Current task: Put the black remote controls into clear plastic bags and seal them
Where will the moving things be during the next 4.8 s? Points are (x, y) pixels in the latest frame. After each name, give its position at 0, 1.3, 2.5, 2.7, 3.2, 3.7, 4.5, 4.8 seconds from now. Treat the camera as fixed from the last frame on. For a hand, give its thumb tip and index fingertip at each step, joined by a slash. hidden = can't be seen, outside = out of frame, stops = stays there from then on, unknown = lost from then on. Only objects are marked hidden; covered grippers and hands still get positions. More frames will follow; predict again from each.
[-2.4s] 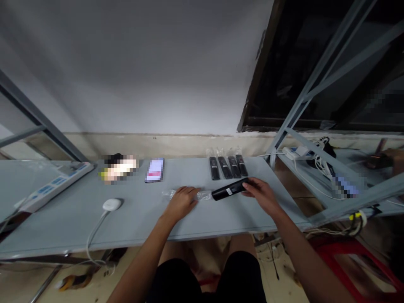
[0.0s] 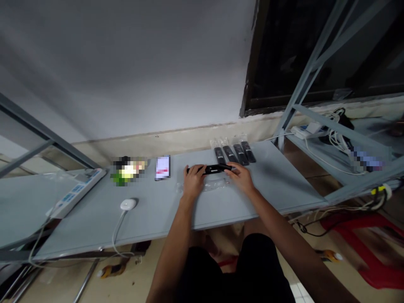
black remote control: (209, 169) (208, 170) (218, 173) (226, 161) (231, 166) (231, 166) (227, 170) (226, 171)
clear plastic bag: (204, 185) (204, 185) (204, 185) (199, 185) (198, 187) (208, 187) (218, 200) (212, 198)
left hand: (205, 174)/(208, 166) (201, 175)/(204, 166) (219, 180)/(224, 175) (220, 182)/(219, 174) (212, 188)/(211, 174) (224, 182)/(221, 170) (222, 174)/(218, 179) (221, 174)/(219, 177)
right hand: (225, 170)/(226, 165) (226, 174)/(226, 164) (223, 176)/(222, 173) (230, 167)/(232, 168) (227, 171)/(244, 153) (227, 171)/(243, 153) (227, 174)/(236, 153) (226, 174)/(235, 155)

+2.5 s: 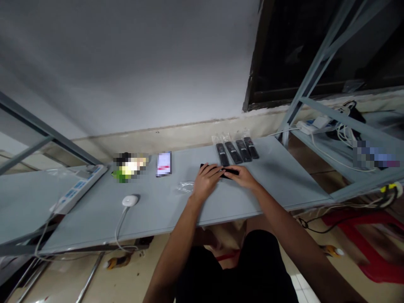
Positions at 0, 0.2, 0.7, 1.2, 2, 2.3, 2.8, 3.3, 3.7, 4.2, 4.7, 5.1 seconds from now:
black remote control: (220, 170) (229, 157) (233, 162) (234, 163) (229, 166) (229, 168) (226, 181) (219, 201) (219, 200) (222, 193) stops
clear plastic bag: (199, 184) (201, 183) (199, 185) (210, 185) (221, 198) (215, 196) (221, 196) (220, 195) (221, 194) (225, 188) stops
left hand: (221, 176)/(226, 171) (222, 179)/(222, 170) (214, 185)/(213, 170) (226, 179)/(223, 166) (224, 170)/(220, 176) (223, 171)/(221, 173) (224, 170)/(222, 173) (222, 167)/(221, 170) (221, 165)/(219, 168) (224, 169)/(223, 168) (219, 174)/(220, 172) (220, 172)/(222, 171)
right hand: (225, 173)/(224, 170) (233, 164)/(234, 164) (230, 167)/(247, 149) (229, 167)/(246, 149) (229, 170)/(239, 149) (228, 171)/(238, 151) (229, 170)/(229, 163) (227, 170)/(227, 175) (227, 169)/(225, 167) (229, 169)/(227, 167) (230, 170)/(228, 174) (224, 180)/(228, 172)

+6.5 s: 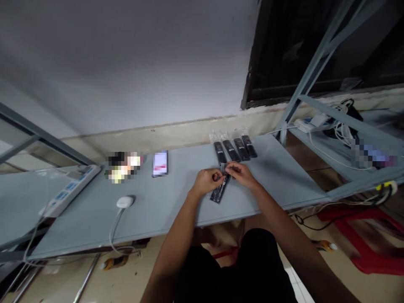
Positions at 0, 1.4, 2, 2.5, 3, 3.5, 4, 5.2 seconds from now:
black remote control: (220, 187) (225, 176) (206, 160) (211, 154) stops
clear plastic bag: (220, 186) (225, 176) (206, 160) (211, 154) stops
black remote control: (249, 146) (249, 146) (249, 146) (246, 147) (242, 165) (225, 171) (230, 177) (246, 169)
clear plastic bag: (248, 144) (248, 144) (248, 144) (244, 144) (246, 162) (228, 173) (220, 168) (196, 189)
left hand: (224, 178)/(221, 180) (230, 186)/(232, 165) (210, 168)/(210, 156) (215, 150)/(217, 146) (234, 179)/(228, 176) (204, 160)/(207, 161) (198, 150)/(200, 149) (218, 190)/(220, 179)
right hand: (226, 170)/(226, 170) (231, 164)/(228, 164) (251, 148)/(252, 148) (246, 155)/(247, 153) (232, 172)/(234, 169) (241, 172)/(238, 172) (239, 177)/(237, 175) (242, 165)/(241, 161)

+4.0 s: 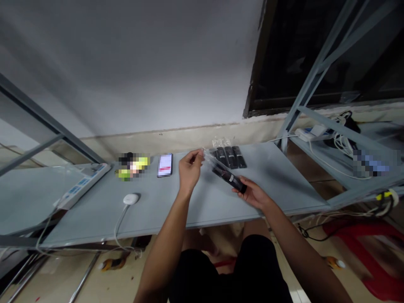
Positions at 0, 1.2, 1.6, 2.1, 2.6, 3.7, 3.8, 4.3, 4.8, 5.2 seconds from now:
black remote control: (230, 178) (245, 171) (240, 169) (228, 178) (223, 175) (215, 173) stops
clear plastic bag: (221, 169) (198, 189) (210, 188) (214, 191) stops
left hand: (201, 152)/(203, 152) (218, 192)/(221, 182) (232, 197)/(236, 185) (224, 184)/(233, 177) (210, 180)/(220, 170) (205, 179)/(211, 170) stops
right hand: (239, 180)/(237, 179) (243, 169)/(242, 166) (238, 180)/(237, 173) (233, 182)/(232, 179) (233, 178)/(235, 173) (234, 179)/(235, 169) stops

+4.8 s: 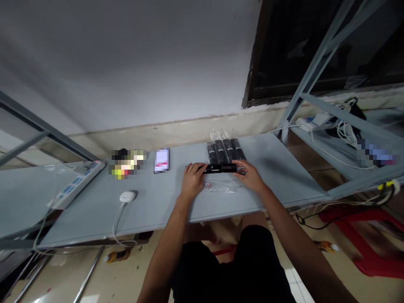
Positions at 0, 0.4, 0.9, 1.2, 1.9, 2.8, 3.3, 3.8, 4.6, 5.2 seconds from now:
black remote control: (213, 168) (214, 168) (215, 168) (220, 172) (233, 183) (249, 173) (239, 171) (231, 174) (225, 181) (214, 203)
clear plastic bag: (213, 187) (213, 187) (213, 187) (213, 187) (213, 187) (208, 187) (206, 194) (210, 207) (214, 202) (214, 200)
left hand: (203, 174)/(209, 165) (203, 174)/(209, 165) (205, 173)/(211, 165) (214, 177)/(221, 169) (225, 189)/(235, 180) (229, 194)/(231, 179) (229, 187)/(228, 174) (226, 173)/(227, 173) (224, 174)/(222, 177) (221, 171)/(219, 176)
right hand: (234, 173)/(232, 163) (234, 173)/(231, 162) (236, 166)/(234, 164) (232, 170)/(231, 169) (237, 181)/(234, 179) (246, 174)/(265, 157) (233, 177)/(255, 158) (233, 175)/(239, 155) (231, 172)/(230, 163) (225, 177)/(225, 180)

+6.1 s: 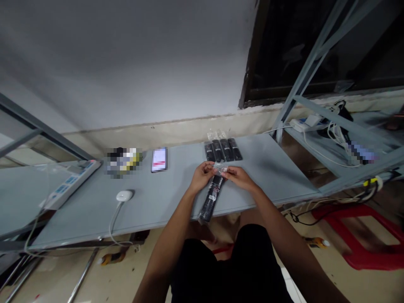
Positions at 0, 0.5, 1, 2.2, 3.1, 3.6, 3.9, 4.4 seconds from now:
black remote control: (211, 198) (223, 195) (224, 193) (226, 192) (234, 181) (248, 150) (246, 150) (244, 152)
clear plastic bag: (212, 194) (223, 191) (224, 192) (226, 189) (233, 181) (248, 148) (245, 149) (243, 149)
left hand: (218, 170)/(215, 165) (220, 171)/(219, 168) (219, 172)/(220, 171) (225, 182)/(221, 164) (220, 172)/(220, 166) (218, 170)/(218, 167) stops
right hand: (223, 173)/(221, 174) (223, 170)/(222, 173) (227, 171)/(224, 170) (226, 174)/(224, 166) (232, 169)/(232, 164) (247, 141)/(245, 140) (244, 141)/(243, 142) (231, 151)/(235, 150)

